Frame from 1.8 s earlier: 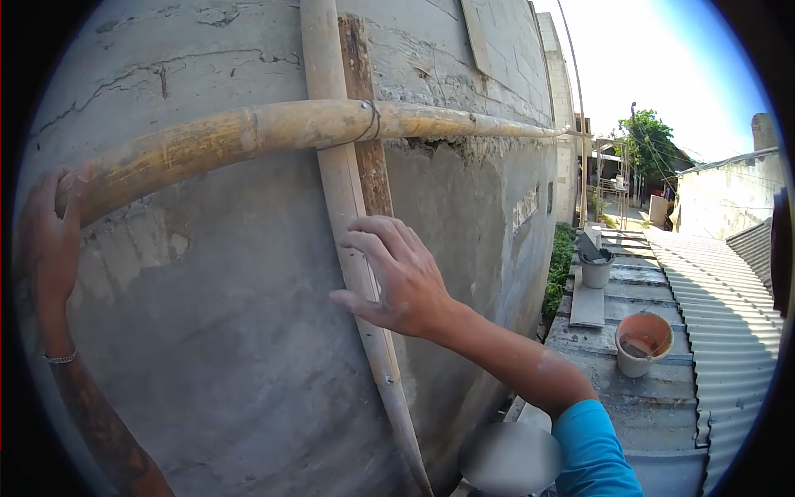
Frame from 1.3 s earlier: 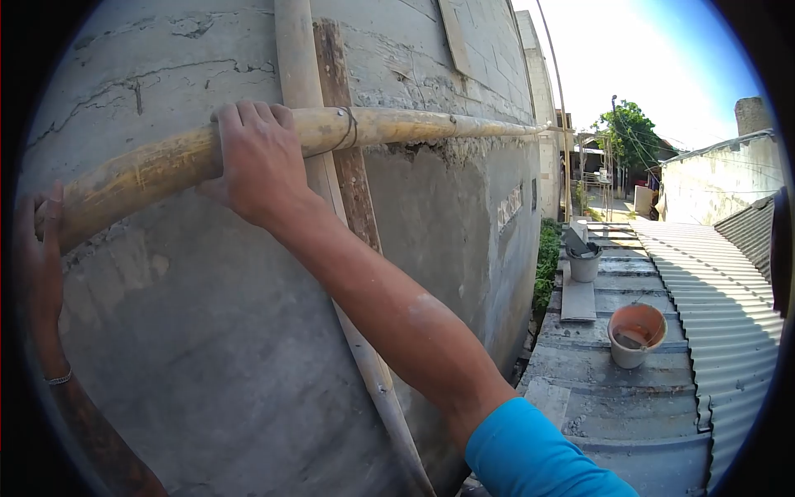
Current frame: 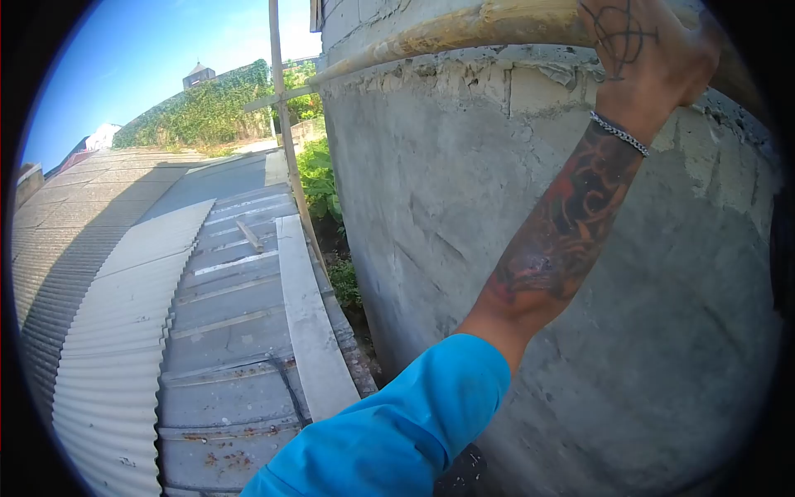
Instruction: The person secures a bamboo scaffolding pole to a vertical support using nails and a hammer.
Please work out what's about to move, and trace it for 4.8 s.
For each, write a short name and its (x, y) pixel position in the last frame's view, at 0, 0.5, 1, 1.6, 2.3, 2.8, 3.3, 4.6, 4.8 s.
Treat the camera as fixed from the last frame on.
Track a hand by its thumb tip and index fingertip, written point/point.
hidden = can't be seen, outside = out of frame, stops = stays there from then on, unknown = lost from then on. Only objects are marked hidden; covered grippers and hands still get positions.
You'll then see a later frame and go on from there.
right hand: (591, 76)/(608, 45) (596, 109)/(618, 77) unknown

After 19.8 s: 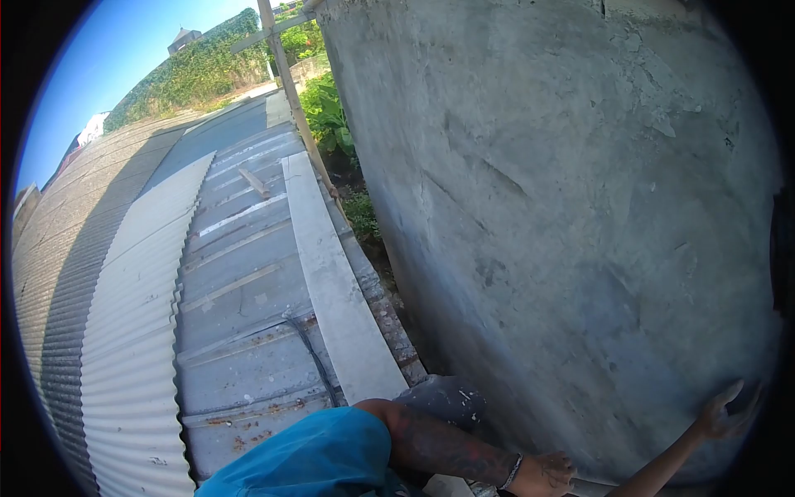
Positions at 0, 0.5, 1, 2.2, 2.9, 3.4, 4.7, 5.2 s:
left hand: outside/(560, 488) outside/(555, 486) outside/(564, 488) (263, 38)/(235, 41) outside (274, 99)/(255, 92) (199, 29)/(189, 18) (436, 263)/(441, 224)

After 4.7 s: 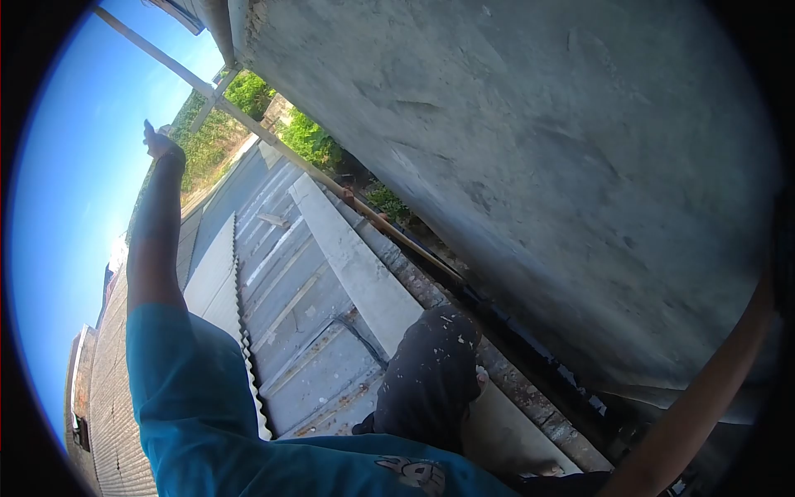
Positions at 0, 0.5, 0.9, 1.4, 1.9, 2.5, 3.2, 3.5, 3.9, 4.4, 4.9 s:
left hand: (137, 149)/(127, 146) (364, 209)/(360, 176) (572, 411)/(601, 362) (554, 412)/(586, 367) (557, 416)/(590, 369) (560, 414)/(591, 366) (565, 411)/(583, 368) (562, 411)/(582, 368) (557, 417)/(591, 368) (547, 474)/(601, 420) (550, 476)/(603, 421)

